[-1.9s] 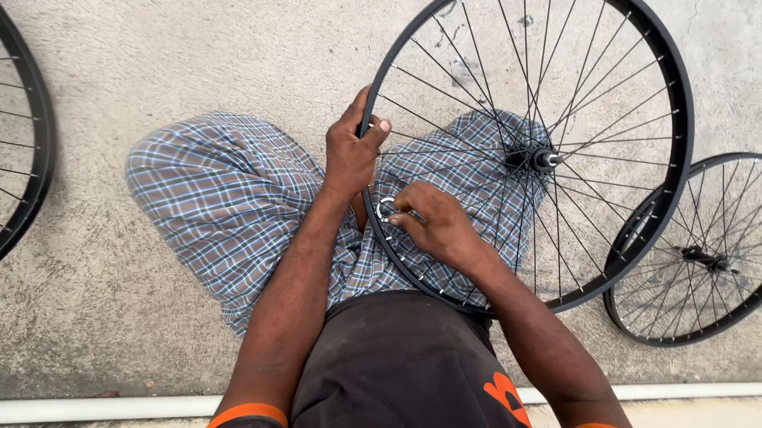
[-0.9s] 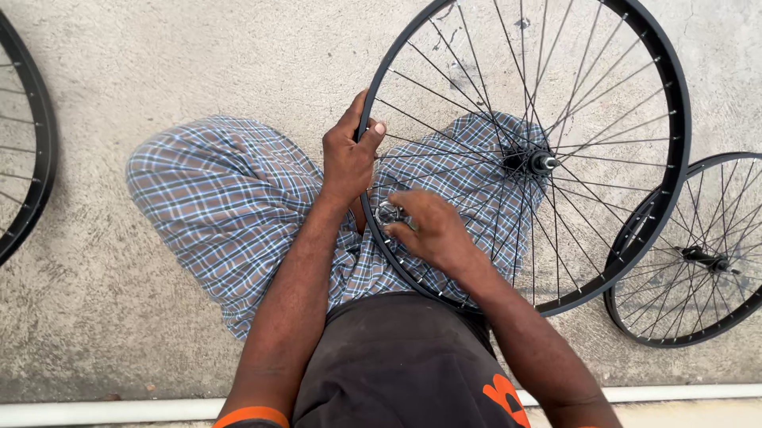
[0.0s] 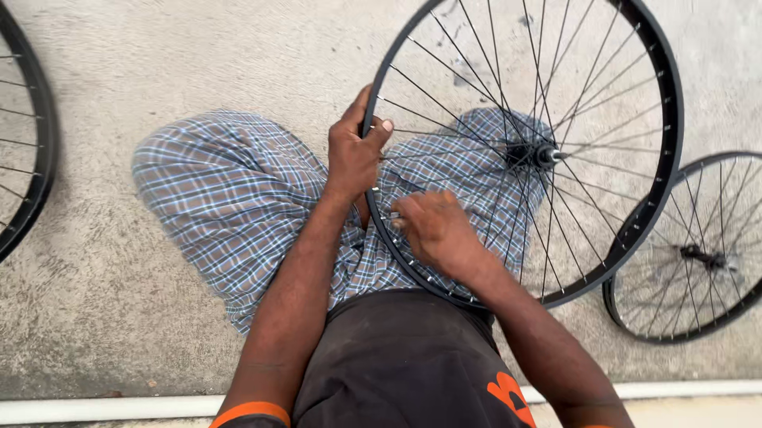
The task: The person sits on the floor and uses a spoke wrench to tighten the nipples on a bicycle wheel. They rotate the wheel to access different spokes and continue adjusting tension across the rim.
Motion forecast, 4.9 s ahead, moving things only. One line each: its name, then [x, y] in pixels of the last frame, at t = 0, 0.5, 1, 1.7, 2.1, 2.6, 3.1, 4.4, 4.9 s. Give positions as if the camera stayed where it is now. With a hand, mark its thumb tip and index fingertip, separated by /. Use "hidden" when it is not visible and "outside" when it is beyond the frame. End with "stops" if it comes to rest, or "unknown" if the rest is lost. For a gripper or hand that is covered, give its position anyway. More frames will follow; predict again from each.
right hand: [399, 221]/[398, 209] [407, 223]/[402, 210] [409, 221]/[395, 195] [409, 231]/[395, 192] [405, 238]/[402, 226] [400, 231]/[395, 204] [408, 213]/[404, 206] [398, 223]/[384, 201] [392, 227]/[385, 203]

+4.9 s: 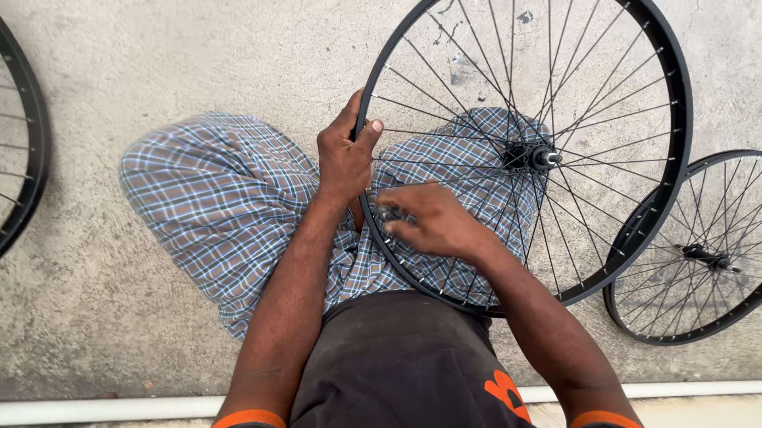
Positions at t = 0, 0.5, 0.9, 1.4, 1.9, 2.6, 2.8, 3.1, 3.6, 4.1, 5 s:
round metal spoke wrench: [388, 214] [387, 210] [384, 211] [410, 217] [397, 224] [394, 207] [391, 209] [395, 213] [393, 209] [394, 207] [401, 204]
left hand: [384, 112]/[366, 76] [387, 115]/[371, 79] [385, 112]/[368, 76] [386, 113]/[369, 78] [400, 99]/[388, 58] [400, 120]/[383, 80] stops
right hand: [388, 228]/[382, 204] [395, 229]/[397, 219] [391, 228]/[378, 199] [408, 232]/[408, 221] [404, 217]/[399, 208] [405, 207]/[395, 193] [397, 217]/[393, 196] [395, 231]/[392, 201] [399, 224]/[391, 195] [399, 211]/[390, 194] [395, 212]/[395, 200]

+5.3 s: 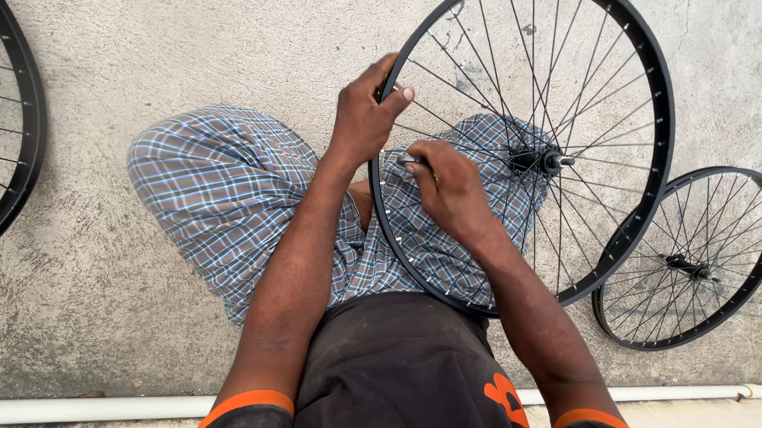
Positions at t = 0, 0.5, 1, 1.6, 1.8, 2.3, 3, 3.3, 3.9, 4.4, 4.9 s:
black spoked bicycle wheel: [532, 158] [536, 167] [534, 171] [540, 172] [538, 172] [538, 168] [536, 169] [533, 169] [534, 165] stops
round metal spoke wrench: [410, 160] [392, 205] [382, 218] [396, 215] [388, 220] [394, 217] [390, 208] [413, 205] [394, 207] [393, 208] [408, 203]
left hand: [414, 91]/[398, 50] [397, 128]/[384, 86] [391, 139]/[375, 101] [401, 142]/[387, 101] [396, 141]/[380, 103] [399, 140]/[383, 99] [399, 130]/[385, 89] [399, 123]/[386, 89] [404, 127]/[391, 86] [404, 128]/[390, 87] [398, 114]/[386, 73]
right hand: [409, 165]/[412, 155] [396, 206]/[396, 195] [398, 231]/[393, 214] [395, 231]/[403, 208] [396, 226]/[388, 210] [392, 244]/[392, 208] [399, 222]/[398, 211] [420, 217]/[418, 205] [398, 206]/[400, 198] [401, 209]/[396, 197] [406, 215]/[413, 211]

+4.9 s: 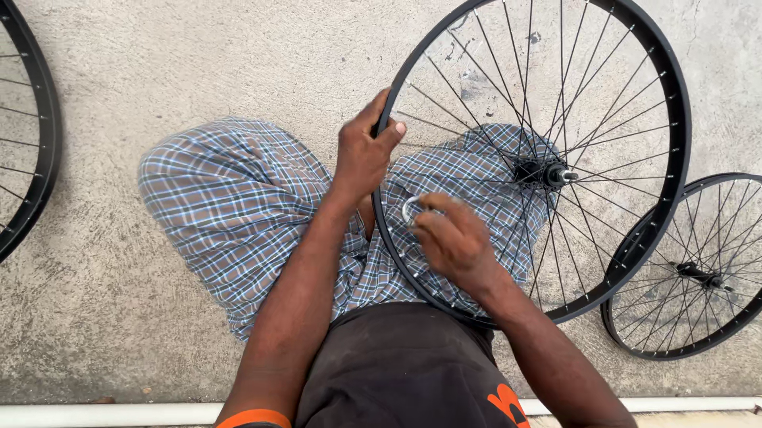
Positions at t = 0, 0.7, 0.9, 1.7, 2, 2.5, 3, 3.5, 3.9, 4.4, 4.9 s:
round metal spoke wrench: [413, 212] [389, 202] [374, 203] [385, 212] [388, 212] [380, 216] [381, 213] [385, 211] [387, 209] [414, 207] [395, 214]
left hand: [403, 123]/[391, 82] [384, 134]/[373, 102] [383, 134]/[372, 104] [396, 140]/[384, 108] [399, 140]/[387, 107] [394, 139]/[381, 106] [393, 141]/[380, 108] [394, 140]/[384, 107] [393, 138]/[382, 104] [393, 127]/[383, 93] [409, 105]/[401, 67]
right hand: [412, 224]/[418, 219] [394, 203]/[393, 198] [382, 205]/[383, 195] [398, 215]/[394, 201] [392, 224]/[389, 198] [393, 222]/[395, 212] [395, 214]/[393, 207] [384, 235]/[389, 201] [387, 229]/[386, 200] [410, 224]/[423, 215] [396, 228]/[398, 215]

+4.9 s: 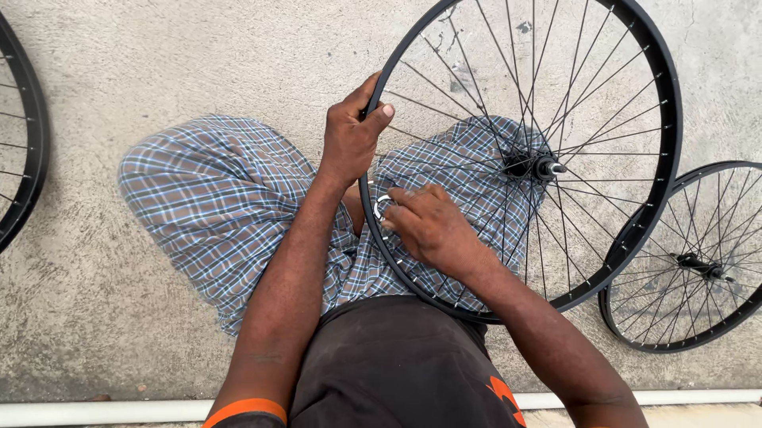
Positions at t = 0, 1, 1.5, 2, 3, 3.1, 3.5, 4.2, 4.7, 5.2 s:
round metal spoke wrench: [386, 209] [396, 205] [402, 203] [390, 210] [395, 212] [390, 209] [396, 203] [519, 215] [512, 219] [394, 208]
left hand: [397, 99]/[389, 60] [369, 153]/[347, 106] [381, 149]/[360, 100] [396, 144]/[374, 96] [400, 145]/[382, 97] [401, 143]/[382, 93] [401, 138]/[380, 89] [493, 64]/[545, 51] [555, 103]/[540, 46] [383, 108]/[369, 70]
right hand: [387, 223]/[389, 211] [388, 222]/[397, 208] [394, 219]/[405, 207] [387, 220]/[383, 210] [396, 213]/[396, 191] [400, 205]/[403, 202] [394, 205]/[396, 203] [510, 217]/[517, 208] [504, 220]/[509, 209] [399, 212]/[395, 201]

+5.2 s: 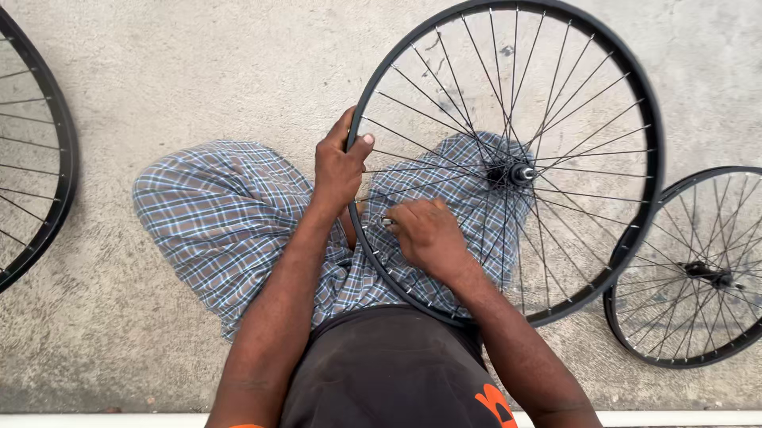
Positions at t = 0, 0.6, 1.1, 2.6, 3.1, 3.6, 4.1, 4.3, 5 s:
black spoked bicycle wheel: [508, 172] [520, 177] [514, 175] [513, 165] [552, 183] [524, 176] stops
round metal spoke wrench: [391, 222] [390, 237] [388, 231] [392, 232] [407, 237] [399, 229] [396, 235] [397, 231] [394, 229]
left hand: [376, 129]/[363, 95] [382, 139]/[371, 113] [382, 136]/[372, 107] [385, 145]/[370, 110] [406, 160]/[391, 116] [396, 151]/[383, 110] stops
right hand: [396, 225]/[391, 215] [391, 245]/[394, 219] [389, 249]/[387, 234] [396, 239]/[392, 227] [418, 242]/[408, 225] [399, 249]/[400, 240] [401, 246]/[400, 227] [402, 237]/[391, 214] [405, 226]/[407, 220]

